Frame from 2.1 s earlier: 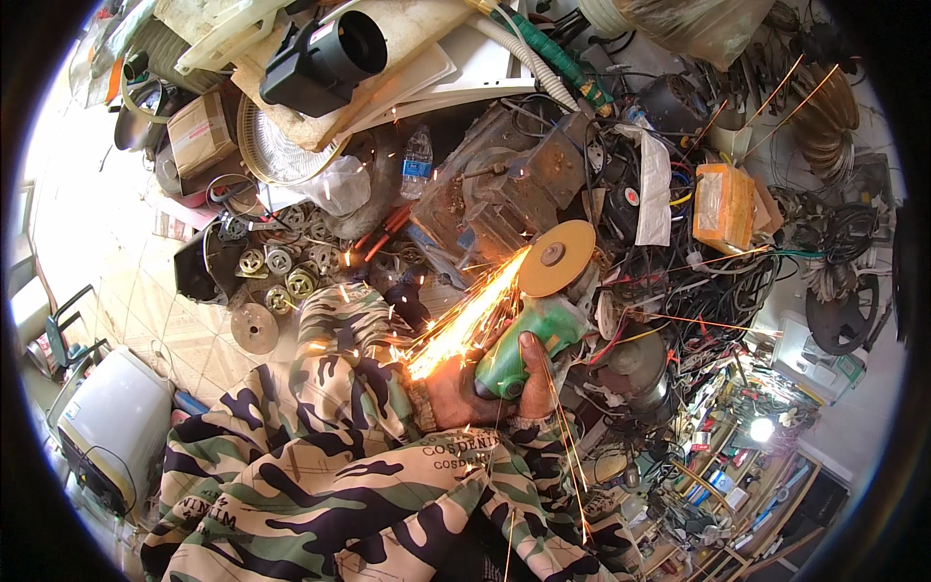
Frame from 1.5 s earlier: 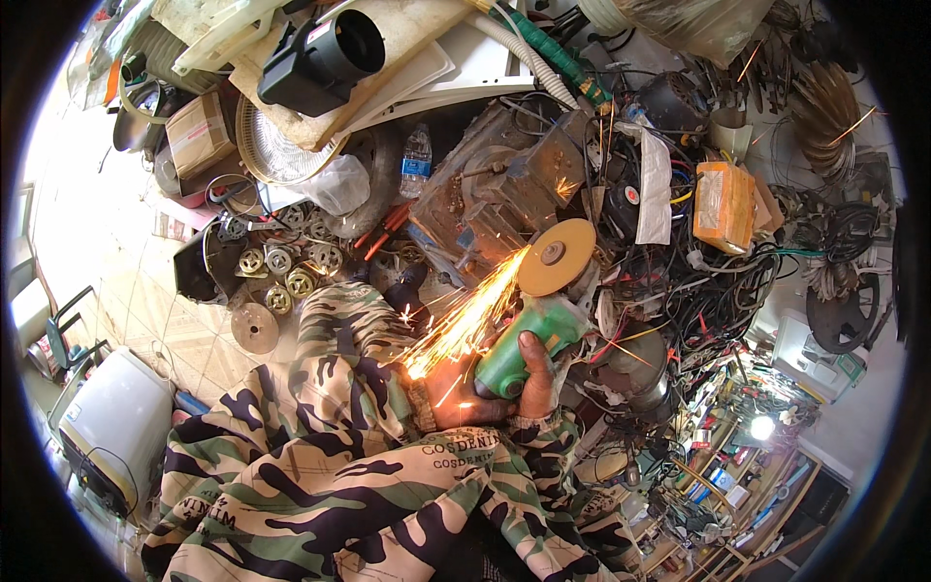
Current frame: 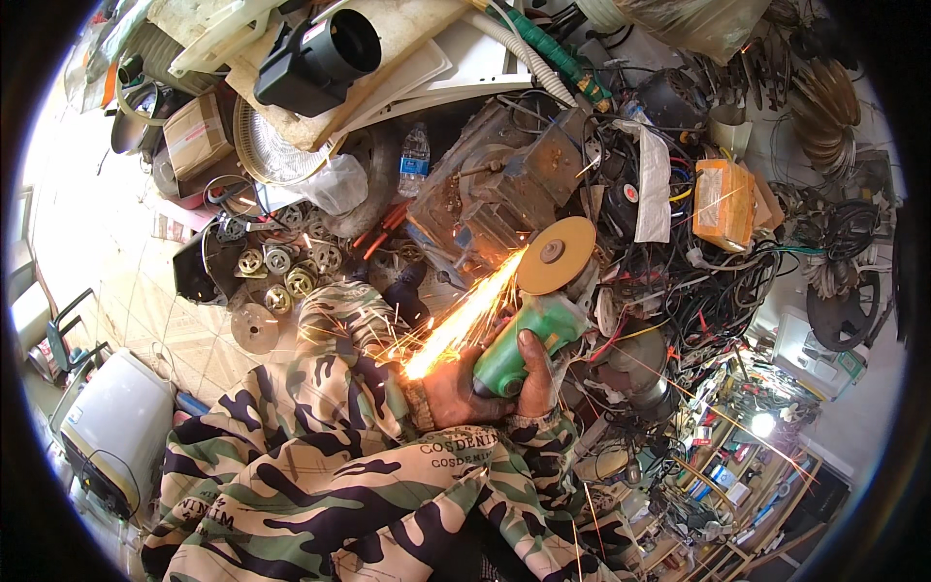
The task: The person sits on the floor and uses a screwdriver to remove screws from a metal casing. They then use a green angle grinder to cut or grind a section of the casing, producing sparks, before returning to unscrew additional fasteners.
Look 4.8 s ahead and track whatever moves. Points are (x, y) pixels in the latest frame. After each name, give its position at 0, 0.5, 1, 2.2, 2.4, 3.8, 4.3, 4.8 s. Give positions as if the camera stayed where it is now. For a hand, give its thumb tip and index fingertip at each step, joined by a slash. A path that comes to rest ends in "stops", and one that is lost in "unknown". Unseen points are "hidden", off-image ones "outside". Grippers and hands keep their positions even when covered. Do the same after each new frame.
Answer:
left hand: (500, 404)/(496, 360) (517, 395)/(499, 348) (508, 409)/(504, 355) (511, 411)/(509, 361) (507, 409)/(503, 361) (506, 374)/(485, 339) (512, 404)/(512, 355) (510, 416)/(497, 371)
right hand: (520, 337)/(501, 335) (517, 339)/(501, 335) (522, 335)/(502, 333) (520, 334)/(500, 330) (517, 334)/(497, 332) (521, 334)/(502, 332) (524, 329)/(504, 326) (534, 345)/(523, 333)

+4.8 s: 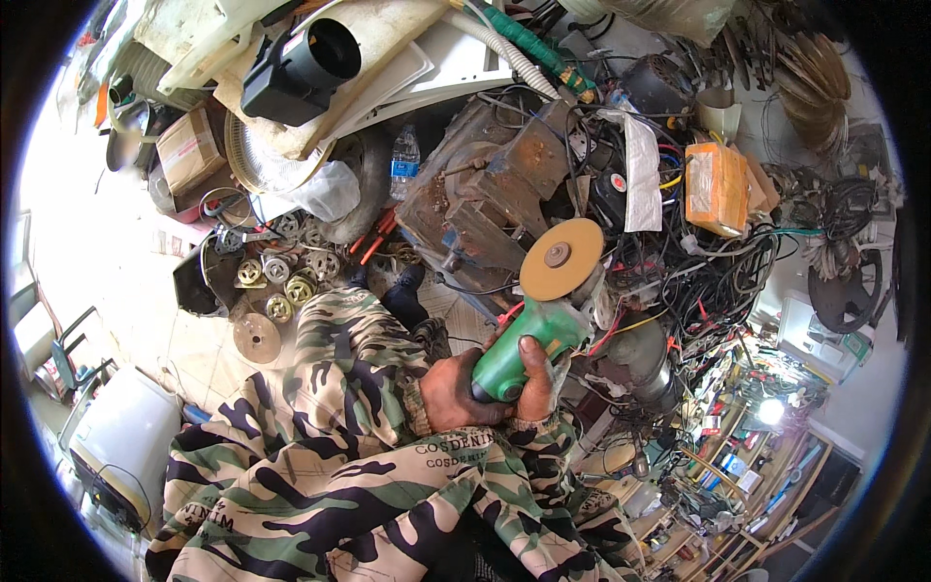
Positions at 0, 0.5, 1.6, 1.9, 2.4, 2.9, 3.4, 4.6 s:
green angle grinder: (541, 323) (535, 330) (531, 317) (531, 318) (538, 326) (531, 326) (541, 341) (594, 353)
left hand: (506, 414)/(491, 370) (502, 418)/(491, 375) (502, 410)/(492, 360) (503, 412)/(491, 362) (503, 416)/(501, 371) (466, 424)/(497, 378) (481, 437)/(510, 384) (545, 391)/(551, 368)
right hand: (525, 341)/(515, 330) (518, 349)/(508, 335) (514, 338)/(509, 321) (519, 336)/(514, 321) (527, 347)/(521, 331) (580, 360)/(547, 346) (567, 375)/(548, 344) (569, 391)/(595, 354)

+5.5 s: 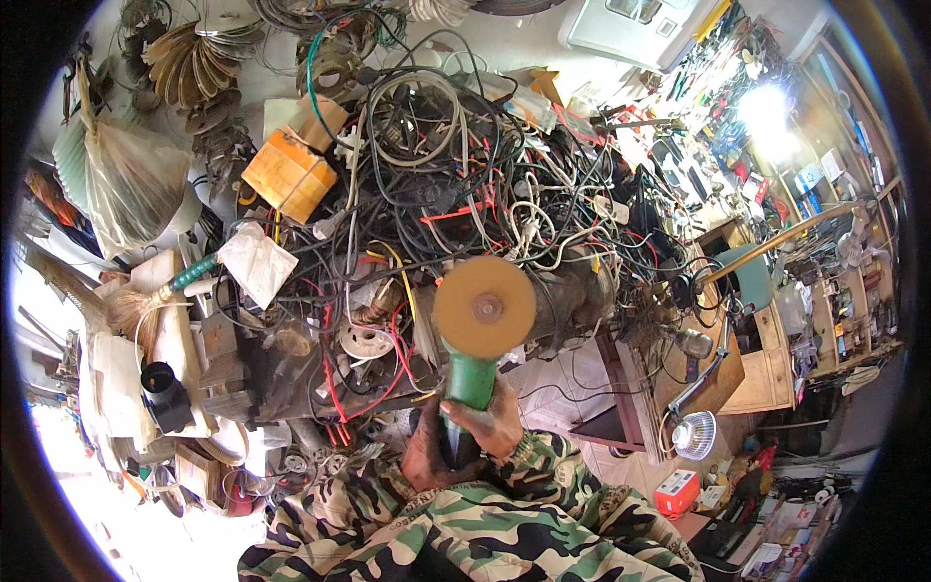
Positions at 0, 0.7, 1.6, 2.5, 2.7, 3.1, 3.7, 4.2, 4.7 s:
green angle grinder: (474, 364) (554, 289) (545, 240) (535, 252) (547, 243) (492, 271) stops
steel bench vise handle: (250, 431) (250, 431) (250, 431) (250, 431) (250, 431) (250, 431) (286, 434) (284, 438) (277, 435)
left hand: (476, 464)/(438, 400) (447, 444)/(428, 403) (377, 451)/(358, 424) (361, 454)/(346, 434) (328, 456)/(320, 442) (293, 458)/(288, 451) (309, 421)/(306, 419) (304, 432)/(300, 429) (305, 430)/(301, 424)
right hand: (446, 405)/(459, 370) (531, 318)/(549, 308) (539, 268)/(553, 274) (571, 244)/(560, 262) (588, 231)/(576, 255) (563, 251)/(590, 252) (317, 406)/(320, 398) (297, 401)/(296, 387) (303, 402)/(307, 390)

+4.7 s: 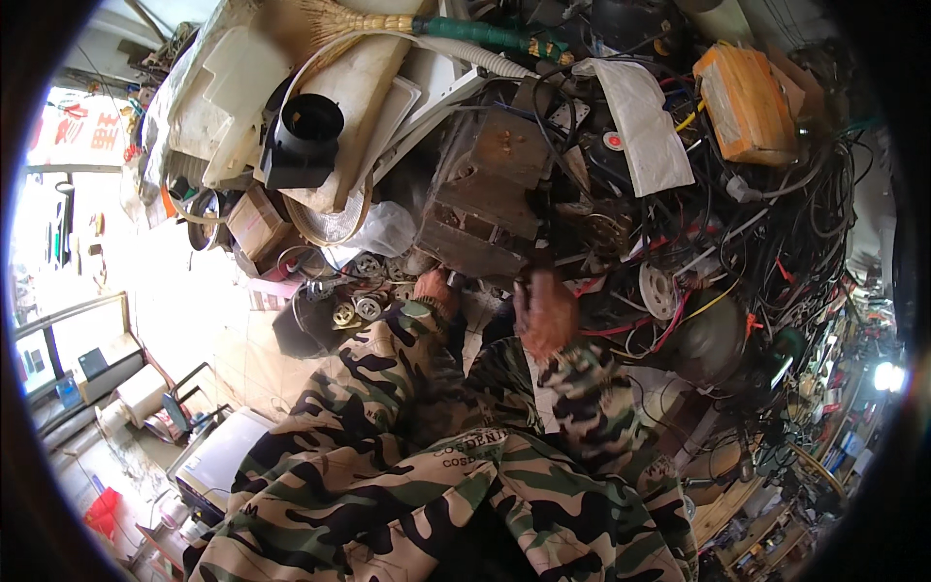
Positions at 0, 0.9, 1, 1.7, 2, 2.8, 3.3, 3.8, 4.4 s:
thin metal rod: (524, 298) (542, 208) (527, 207) (518, 201) (511, 205) (506, 202) stops
steel bench vise handle: (449, 284) (471, 275) (461, 277) (457, 280) (452, 283) (464, 281) (451, 280) stops
left hand: (458, 277)/(454, 266) (472, 274)/(468, 259) (460, 277)/(460, 260) (470, 268)/(460, 258) (468, 275)/(456, 265) (471, 277)/(462, 262) (486, 274)/(456, 263) (484, 272)/(458, 272) (499, 283)/(467, 271)
right hand: (525, 280)/(535, 269) (559, 202)/(560, 197) (541, 200)/(542, 196) (527, 193)/(526, 188) (519, 193)/(518, 191) (514, 188)/(515, 186) stops

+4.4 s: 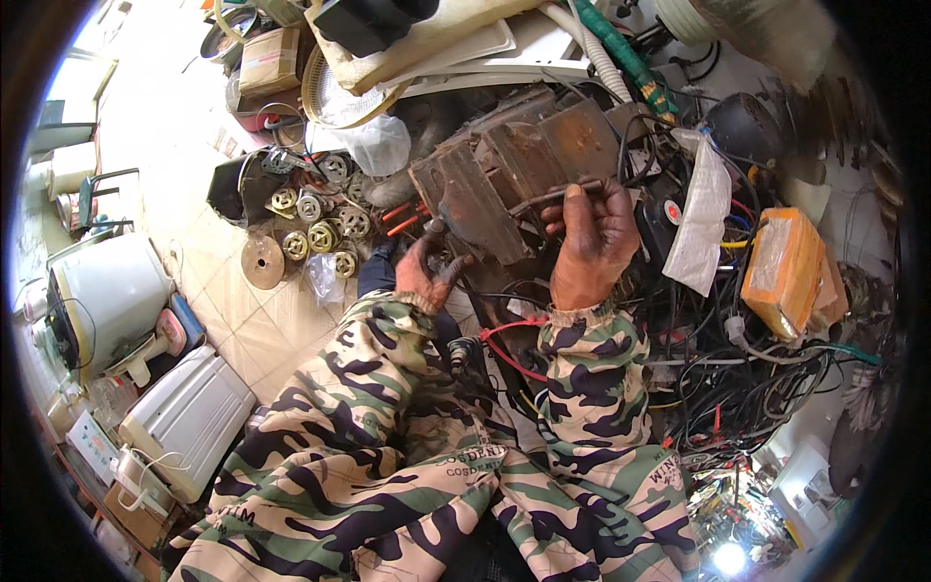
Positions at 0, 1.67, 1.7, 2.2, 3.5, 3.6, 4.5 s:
thin metal rod: (554, 195) (553, 201) (554, 200) (560, 204) (566, 208) stops
steel bench vise handle: (436, 236) (451, 276) (450, 275) (464, 285) (412, 185) (415, 189) (425, 244)
left hand: (467, 263)/(441, 232) (484, 308)/(470, 313) (485, 307)/(472, 313) (492, 303)/(504, 331) (372, 131)/(369, 169) (387, 134)/(381, 156) (443, 251)/(430, 238)
right hand: (577, 185)/(577, 187) (572, 189)/(573, 189) (572, 190)/(573, 189) (572, 197)/(575, 199) (581, 201)/(578, 204) stops

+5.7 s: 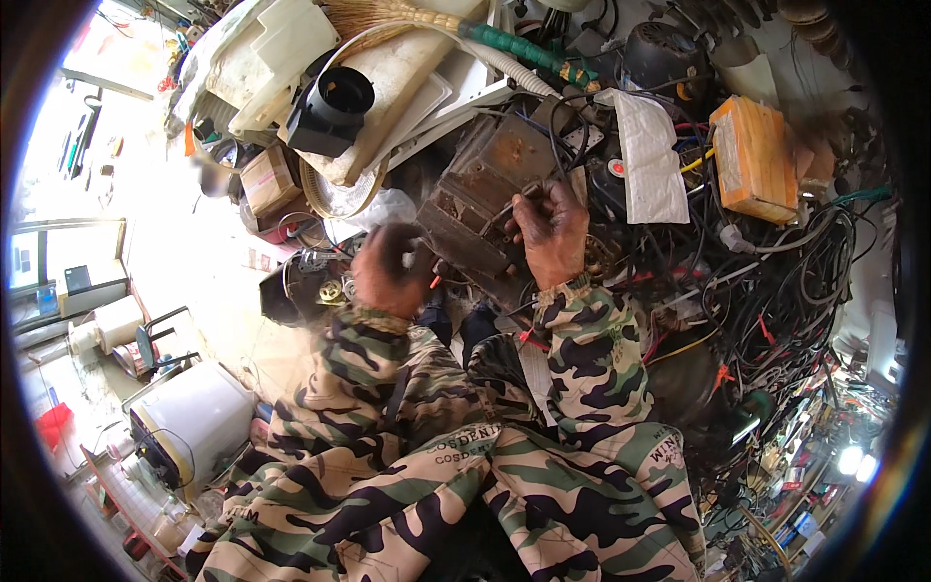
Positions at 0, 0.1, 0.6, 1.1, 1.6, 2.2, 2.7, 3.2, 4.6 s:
thin metal rod: (511, 205) (504, 204) (522, 208) (534, 228) hidden hidden hidden hidden (569, 237)
steel bench vise handle: (426, 259) (403, 261) (453, 274) (456, 283) (463, 291) (482, 306) (403, 257) (413, 245) (441, 263)
left hand: (417, 247)/(415, 231) (397, 274)/(390, 253) (467, 278)/(461, 266) (478, 287)/(470, 276) (491, 304)/(488, 297) (491, 313)/(508, 313) (368, 254)/(400, 269) (386, 226)/(382, 220) (480, 249)/(478, 228)
right hand: (516, 198)/(520, 200) (508, 199)/(514, 199) (525, 197)/(530, 197) (527, 227)/(528, 215) (510, 246)/(486, 219) (506, 243)/(486, 223) (503, 244)/(483, 224) (506, 244)/(486, 224) (564, 248)/(546, 234)

